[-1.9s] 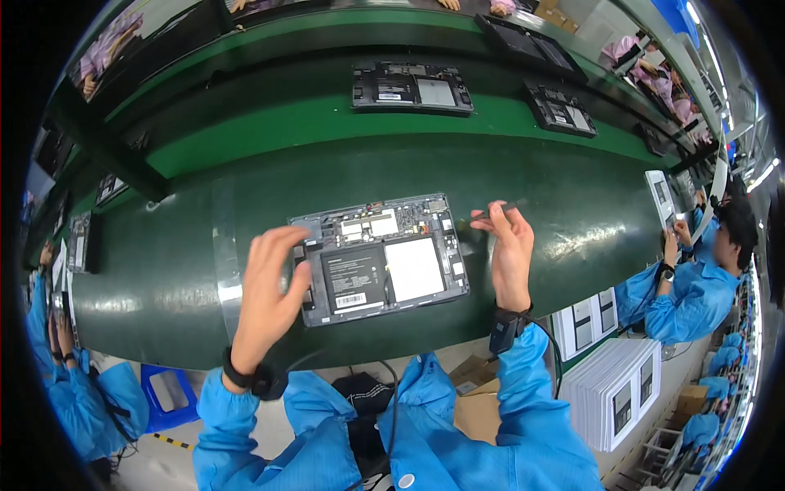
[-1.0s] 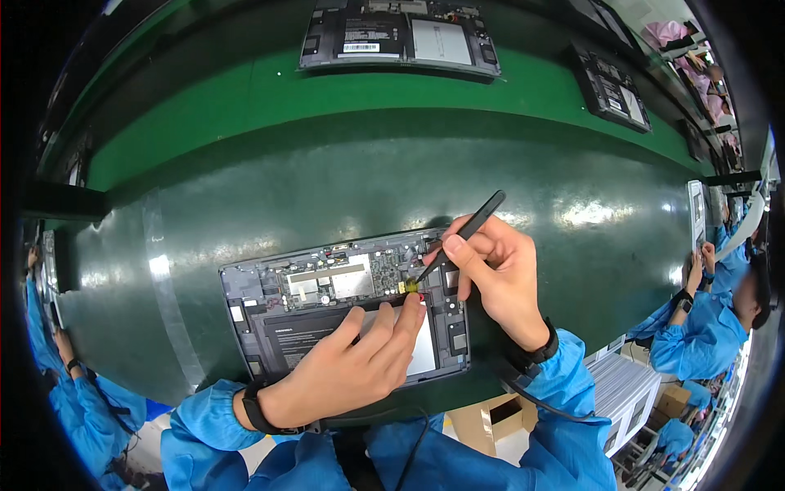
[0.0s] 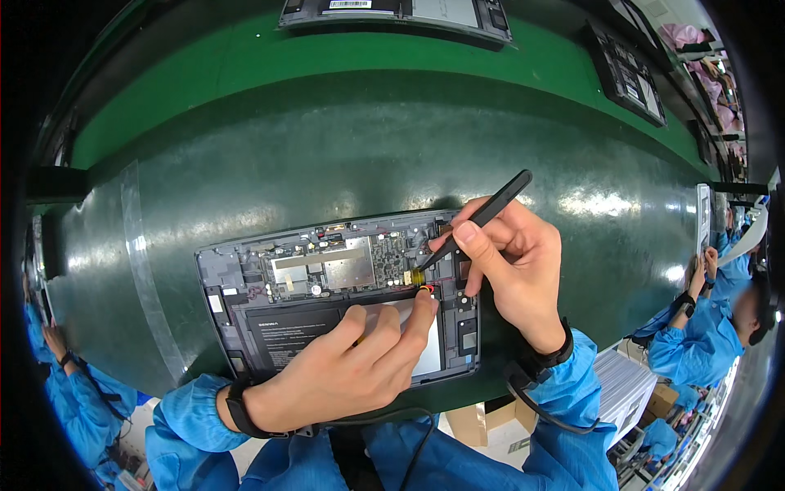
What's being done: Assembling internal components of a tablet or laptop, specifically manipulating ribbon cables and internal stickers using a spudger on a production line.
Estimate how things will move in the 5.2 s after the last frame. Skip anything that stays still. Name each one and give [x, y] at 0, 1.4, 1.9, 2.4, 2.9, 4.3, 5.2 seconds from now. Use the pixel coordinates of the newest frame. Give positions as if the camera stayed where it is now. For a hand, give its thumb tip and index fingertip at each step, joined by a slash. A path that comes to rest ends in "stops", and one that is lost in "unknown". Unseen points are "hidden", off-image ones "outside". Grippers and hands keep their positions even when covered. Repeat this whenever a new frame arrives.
black tweezers: [477, 220] [477, 220] [471, 218] [474, 220] [478, 222] [475, 223] [488, 244]
right hand: [456, 227]/[454, 216] [463, 228]/[454, 218] [448, 228]/[449, 221] [454, 226]/[451, 218] [458, 229]/[453, 218] [450, 236]/[448, 221] [460, 253]/[459, 251]

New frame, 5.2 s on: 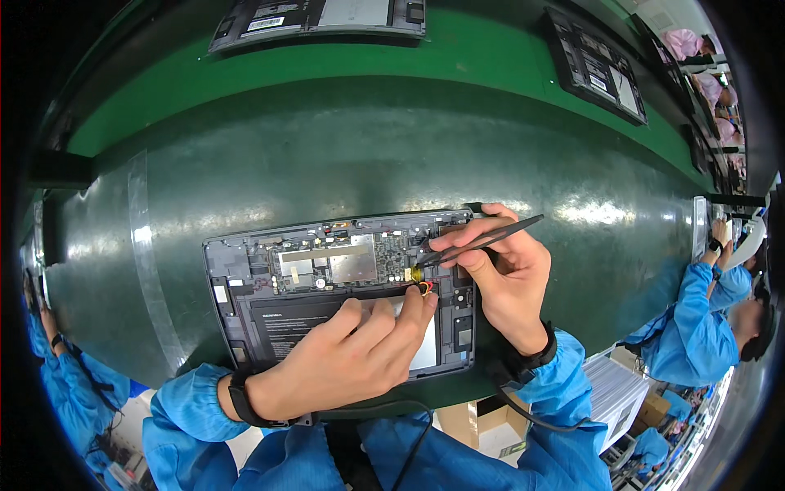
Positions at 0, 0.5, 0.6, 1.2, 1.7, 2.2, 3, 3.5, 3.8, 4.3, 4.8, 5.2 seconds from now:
open tablet chassis with battery: [341, 298] [341, 298] [341, 298] [341, 298] [341, 298] [341, 298] [149, 213] [136, 229] [123, 205] [227, 44] [168, 61] [168, 61]
open tablet chassis with battery: [319, 18] [319, 18] [319, 18] [319, 18] [319, 18] [319, 18] [319, 18] [230, 19] [227, 8] [474, 247] [329, 338] [323, 329]
black tweezers: [481, 241] [482, 246] [482, 246] [471, 237] [527, 202] [558, 223] [451, 41] hidden hidden hidden [476, 297] [578, 342]
right hand: [454, 249]/[453, 247] [455, 256]/[453, 254] [451, 262]/[450, 257] [442, 248]/[443, 242] [516, 201]/[510, 187] [556, 208]/[534, 210] [411, 31]/[421, 47] [321, 3]/[321, 12] outside [580, 276]/[569, 237] [439, 315]/[444, 301] [563, 346]/[536, 329]

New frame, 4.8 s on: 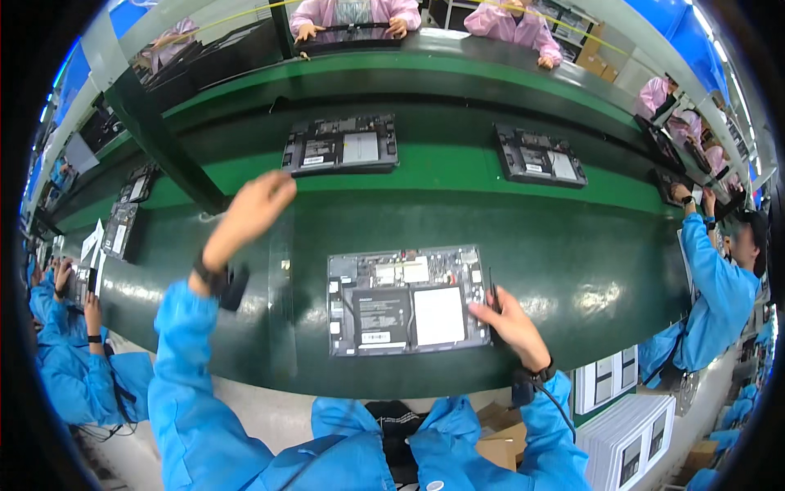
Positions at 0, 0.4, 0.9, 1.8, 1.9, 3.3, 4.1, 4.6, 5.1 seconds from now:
black tweezers: [493, 292] [535, 253] [435, 332] [438, 342] [438, 342] [444, 326] [476, 290] [475, 294] [471, 294]
left hand: [293, 189]/[288, 176] [358, 354]/[369, 314] [401, 354]/[405, 312] [405, 365]/[413, 327] [404, 365]/[413, 327] [412, 355]/[415, 329] [422, 351]/[424, 324] stops
right hand: [472, 305]/[474, 301] [526, 252]/[515, 256] [430, 317]/[417, 291] [446, 322]/[424, 305] [442, 323]/[425, 305] [437, 317]/[432, 300] [473, 302]/[467, 287] [481, 295]/[476, 286] [478, 290]/[474, 287]

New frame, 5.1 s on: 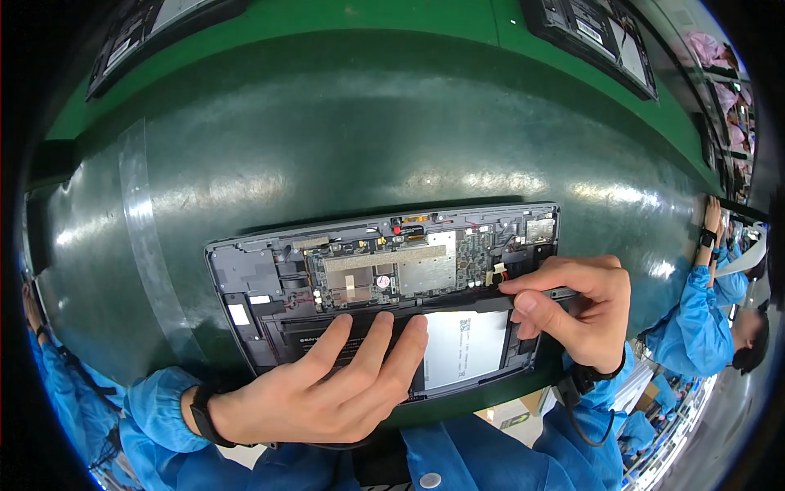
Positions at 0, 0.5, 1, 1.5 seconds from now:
black tweezers: [500, 303] [500, 303] [486, 290] [491, 287]
right hand: [517, 300]/[508, 287] [517, 302]/[507, 286] [503, 284]/[489, 277] [512, 278]/[497, 276]

